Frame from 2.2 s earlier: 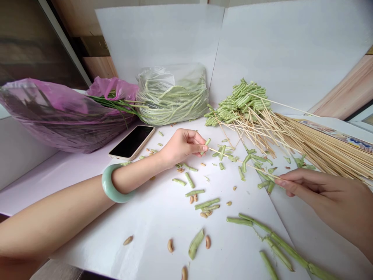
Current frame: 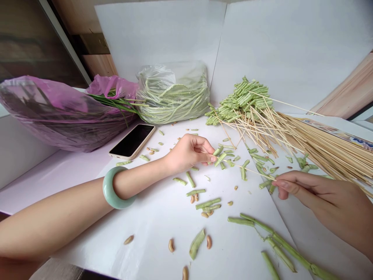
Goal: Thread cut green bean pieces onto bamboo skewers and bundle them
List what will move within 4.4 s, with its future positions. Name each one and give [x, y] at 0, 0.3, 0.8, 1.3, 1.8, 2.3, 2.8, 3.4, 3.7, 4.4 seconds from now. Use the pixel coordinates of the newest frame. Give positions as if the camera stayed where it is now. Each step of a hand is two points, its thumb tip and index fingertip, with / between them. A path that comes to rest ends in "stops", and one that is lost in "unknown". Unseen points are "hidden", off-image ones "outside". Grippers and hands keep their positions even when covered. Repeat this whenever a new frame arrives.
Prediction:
bamboo skewer with green bean pieces: [248, 170] [248, 170] [247, 170] [247, 170] [247, 171] [248, 171] [247, 171] [247, 170] [247, 170] [266, 149]
cut green bean piece: [217, 152] [218, 152] [218, 153] [218, 152] [218, 152] [218, 152] [218, 152] [217, 153] [218, 151] [239, 127]
left hand: [226, 166]/[213, 157] [227, 168]/[214, 159] [227, 167]/[214, 159] [227, 168]/[214, 158] [226, 168]/[214, 158] [226, 167]/[214, 158] [227, 167]/[214, 158] [226, 167]/[214, 159] [226, 164]/[214, 156] [197, 158]/[209, 158]
right hand: [287, 182]/[283, 196] [287, 183]/[286, 198] [287, 184]/[284, 197] [280, 184]/[273, 189] [281, 185]/[273, 189] [279, 184]/[272, 187] [282, 184]/[273, 189] [280, 184]/[273, 188] [281, 184]/[275, 189] [294, 173]/[298, 187]

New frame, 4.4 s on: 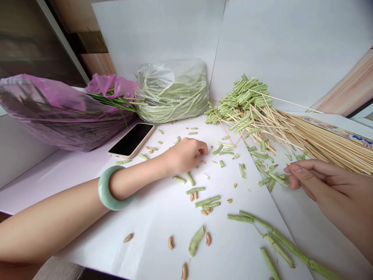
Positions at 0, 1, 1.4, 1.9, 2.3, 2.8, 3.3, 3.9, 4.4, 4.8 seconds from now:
bamboo skewer with green bean pieces: [265, 146] [253, 155] [246, 156] stops
cut green bean piece: [238, 124] [226, 135] [220, 140] stops
left hand: [196, 157]/[208, 157] [203, 132]/[202, 129] [207, 126]/[202, 132] [212, 132]/[203, 132] [212, 134]/[206, 134] [211, 131]/[206, 133] stops
right hand: [293, 170]/[296, 184] [288, 174]/[288, 187] [284, 177]/[276, 181] [285, 177]/[282, 187] [284, 177]/[283, 188] [285, 176]/[288, 190] [284, 176]/[287, 190] [287, 175]/[286, 188] [287, 176]/[288, 188] [287, 177]/[285, 187]

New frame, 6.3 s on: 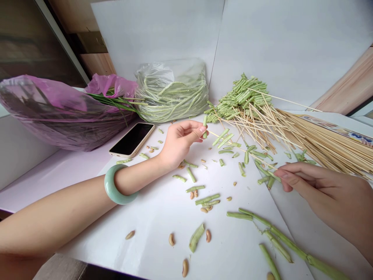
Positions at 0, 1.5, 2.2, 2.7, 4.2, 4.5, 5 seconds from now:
bamboo skewer with green bean pieces: [246, 154] [247, 152] [250, 152] [251, 156] [246, 164] stops
cut green bean piece: [220, 138] [221, 137] [223, 139] [223, 143] [217, 153] [219, 154] [216, 152]
short green bean piece: [205, 126] [206, 126] [208, 129] [210, 132] [208, 146] [210, 147] [211, 147]
left hand: [211, 128]/[207, 131] [212, 132]/[206, 130] [215, 137]/[207, 137] [217, 144]/[208, 141] [213, 155]/[207, 152] [215, 156]/[208, 153] [218, 161]/[209, 154]
right hand: [284, 175]/[279, 180] [287, 173]/[283, 173] [292, 172]/[287, 172] [296, 177]/[287, 177] [286, 178]/[281, 183] [291, 178]/[283, 184] [286, 176]/[281, 188]

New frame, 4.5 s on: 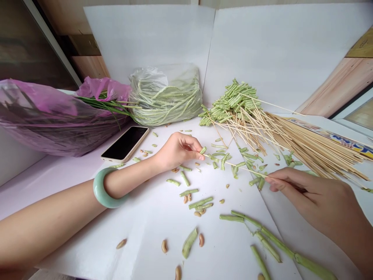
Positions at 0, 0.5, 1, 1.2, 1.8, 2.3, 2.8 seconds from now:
cut green bean piece: [213, 157] [209, 156] [212, 156] [211, 151] [206, 149] [208, 149] [209, 158]
left hand: [208, 160]/[201, 157] [211, 164]/[202, 157] [214, 163]/[204, 157] [215, 156]/[205, 152] [224, 167]/[217, 156] [222, 163]/[212, 154] [218, 159]/[206, 153]
right hand: [279, 180]/[272, 186] [275, 178]/[271, 189] [278, 176]/[268, 180] [276, 177]/[265, 181] [266, 179]/[264, 190] [268, 177]/[265, 187] [263, 182]/[257, 183]

